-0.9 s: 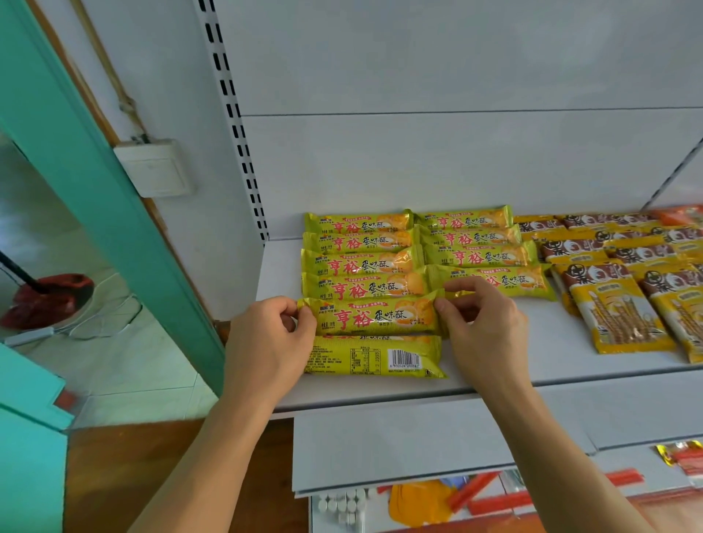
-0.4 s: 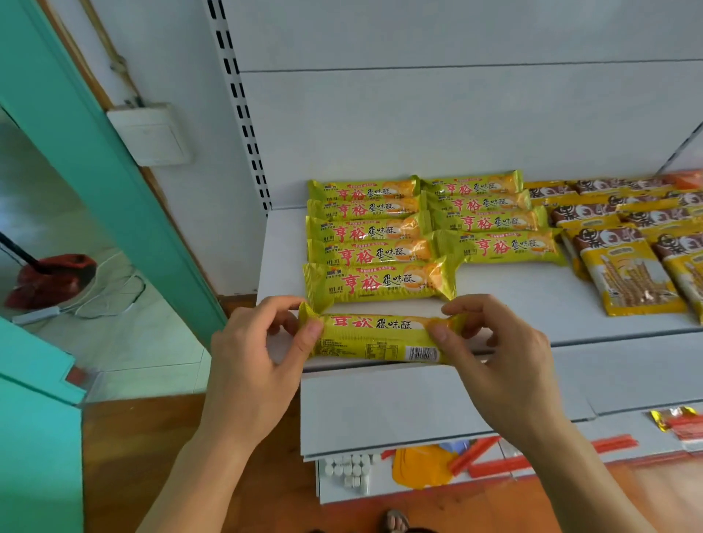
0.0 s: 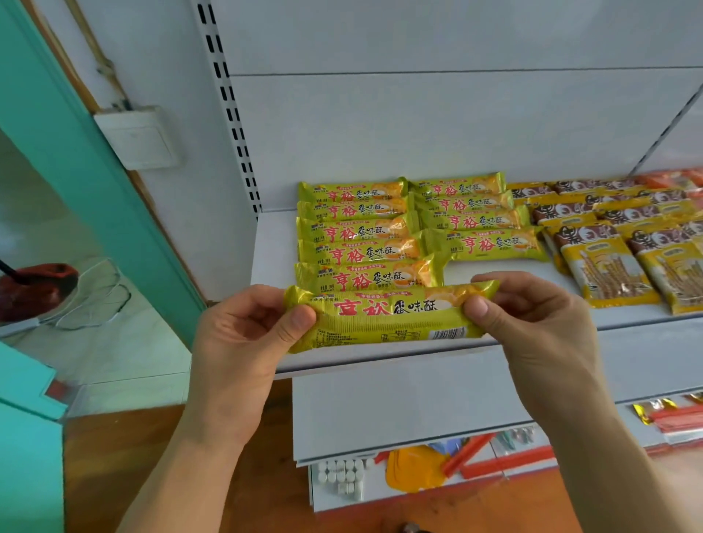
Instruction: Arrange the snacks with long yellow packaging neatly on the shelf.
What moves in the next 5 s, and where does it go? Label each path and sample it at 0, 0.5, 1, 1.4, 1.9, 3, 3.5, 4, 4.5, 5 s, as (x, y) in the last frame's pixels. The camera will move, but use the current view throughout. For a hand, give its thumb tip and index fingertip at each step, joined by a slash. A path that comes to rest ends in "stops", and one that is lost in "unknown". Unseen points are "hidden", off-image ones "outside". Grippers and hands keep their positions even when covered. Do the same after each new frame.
long yellow snack packet: (390, 315) (470, 262) (517, 254) (527, 248) (526, 234) (505, 267) (510, 269) (492, 268) (500, 267) (499, 269)
left hand: (314, 325)/(311, 302) (401, 264)/(410, 264) (463, 252)/(454, 259) (476, 256)/(466, 256) (466, 231)/(473, 236) (447, 270)/(439, 271) (447, 267)/(435, 250) (378, 296)/(385, 271) (388, 294)/(380, 264) (451, 251)/(431, 200)
right hand: (471, 307)/(472, 287) (580, 251)/(569, 252) (630, 237)/(599, 225) (620, 209)/(615, 218) (610, 206)/(607, 207) (574, 241)/(573, 226) (555, 260)/(556, 244) (500, 284)/(492, 253) (505, 287)/(499, 256) (516, 255)/(526, 211)

